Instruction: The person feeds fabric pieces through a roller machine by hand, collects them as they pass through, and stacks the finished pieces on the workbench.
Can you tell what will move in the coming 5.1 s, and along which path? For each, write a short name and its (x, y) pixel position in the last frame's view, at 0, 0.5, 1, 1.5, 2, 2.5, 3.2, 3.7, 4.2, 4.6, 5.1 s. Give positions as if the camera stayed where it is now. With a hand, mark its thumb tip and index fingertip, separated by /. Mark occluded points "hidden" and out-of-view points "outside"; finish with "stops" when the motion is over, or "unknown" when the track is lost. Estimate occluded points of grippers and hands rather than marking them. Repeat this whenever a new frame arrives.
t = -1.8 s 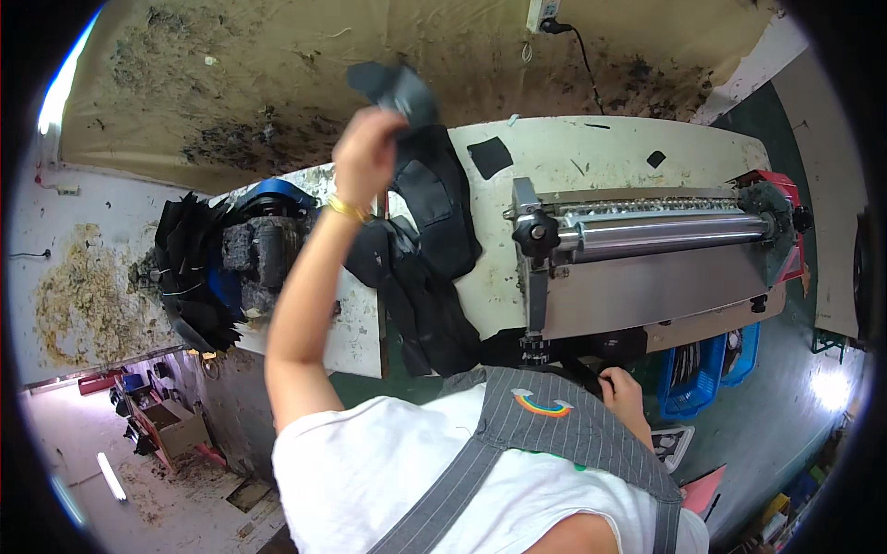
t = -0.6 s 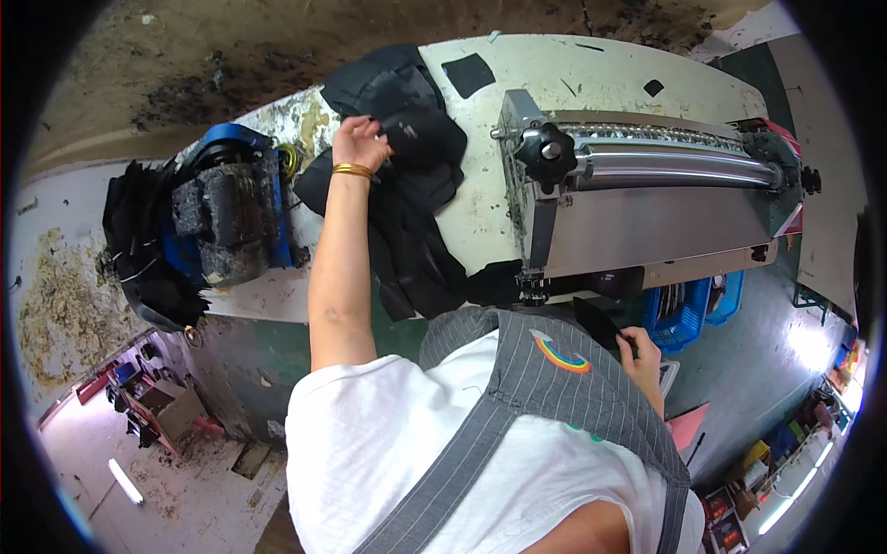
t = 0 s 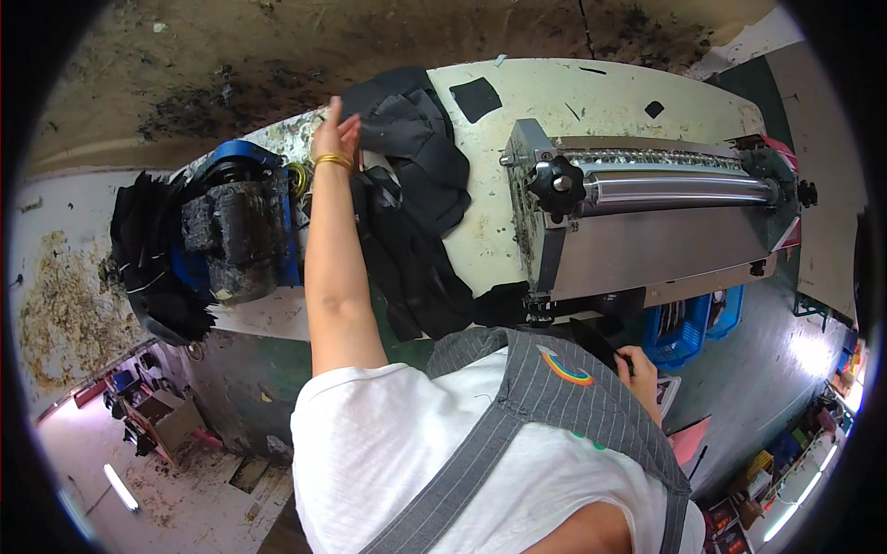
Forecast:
black fabric piece: (395, 127) (377, 129) (370, 156) (377, 126) (412, 146) (432, 135) hidden hidden hidden hidden hidden
black fabric piece: (593, 342) (594, 346) (595, 334) (591, 339) (592, 338) (592, 346) (648, 237) (665, 160) (621, 98) hidden hidden
black fabric piece: hidden hidden hidden hidden hidden hidden hidden (592, 292) (647, 296) (647, 228) (654, 105)
left hand: (337, 98)/(347, 112) (350, 146)/(331, 152) (328, 152)/(337, 138) (340, 98)/(324, 88) (401, 133)/(392, 134) (367, 53)/(358, 42) (637, 153)/(622, 141) (701, 75)/(709, 41) (655, 72)/(641, 63) (646, 123)/(632, 114) (661, 5)/(656, 4)
right hand: (620, 358)/(623, 353) (619, 358)/(621, 353) (621, 347)/(623, 344) (616, 357)/(619, 353) (616, 355)/(618, 351) (618, 361)/(621, 355) (663, 257)/(672, 245) (516, 301)/(517, 296) (662, 310)/(665, 291) (554, 301)/(557, 294) (545, 311)/(544, 306)

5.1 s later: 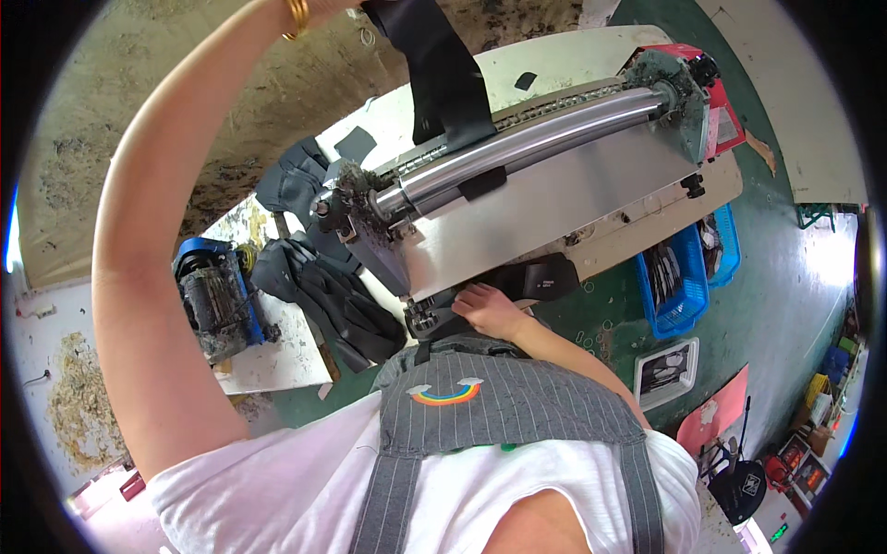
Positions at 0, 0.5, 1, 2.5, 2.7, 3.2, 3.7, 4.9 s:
black fabric piece: (450, 83) (474, 95) hidden hidden hidden hidden hidden hidden
black fabric piece: (520, 283) (526, 229) (499, 184) hidden hidden hidden hidden hidden
black fabric piece: hidden hidden (550, 275) (446, 85) (470, 92) hidden hidden hidden
black fabric piece: hidden hidden hidden (477, 303) (526, 243) (496, 191) (429, 98) hidden
black fabric piece: hidden hidden hidden hidden hidden (548, 280) (521, 323) (449, 104)
black fabric piece: hidden hidden hidden hidden hidden hidden (503, 286) (541, 282)
left hand: outside (479, 111)/(466, 109) (473, 48)/(472, 29) outside (486, 115)/(469, 110) (467, 59)/(461, 56) outside outside/(404, 6)
right hand: (467, 312)/(463, 308) (542, 220)/(553, 201) (461, 307)/(455, 301) (504, 306)/(500, 298) (553, 244)/(558, 228) (452, 295)/(447, 285) (546, 298)/(541, 283) (564, 289)/(563, 270)

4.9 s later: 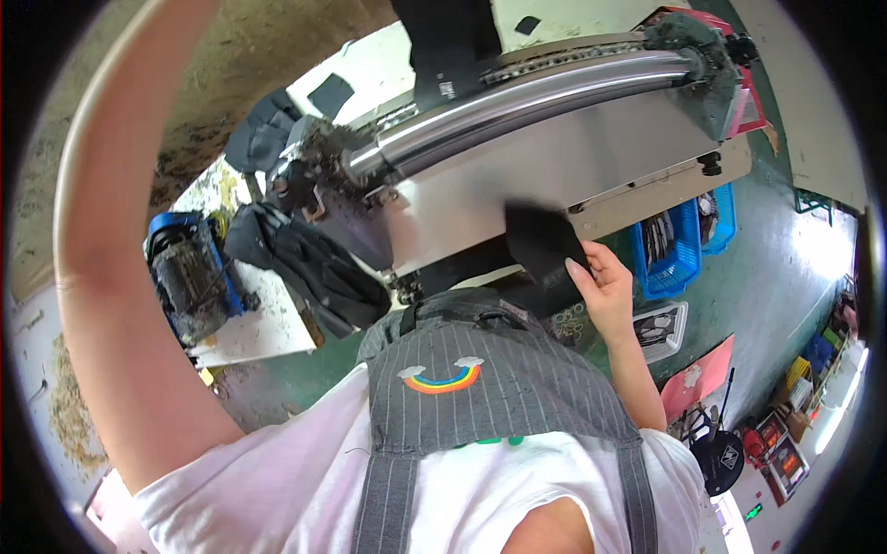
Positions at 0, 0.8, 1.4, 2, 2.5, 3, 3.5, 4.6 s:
black fabric piece: (543, 256) (490, 126) (458, 22) hidden hidden hidden hidden hidden
black fabric piece: (468, 266) (537, 263) (527, 186) (470, 37) (447, 20) hidden hidden hidden
black fabric piece: hidden hidden hidden (551, 236) (517, 177) (478, 66) (298, 5) (293, 152)
stack of black fabric pieces: (263, 133) (263, 133) (263, 133) (263, 133) (263, 133) (263, 133) (263, 133) (284, 157)
left hand: outside outside (491, 78)/(478, 77) outside (475, 82)/(466, 79) outside unknown
right hand: (568, 264)/(568, 243) (478, 279)/(472, 272) (562, 204)/(566, 196) (577, 251)/(579, 238) (532, 186)/(548, 156) (541, 285)/(548, 274) (377, 315)/(377, 307) (312, 171)/(337, 160)

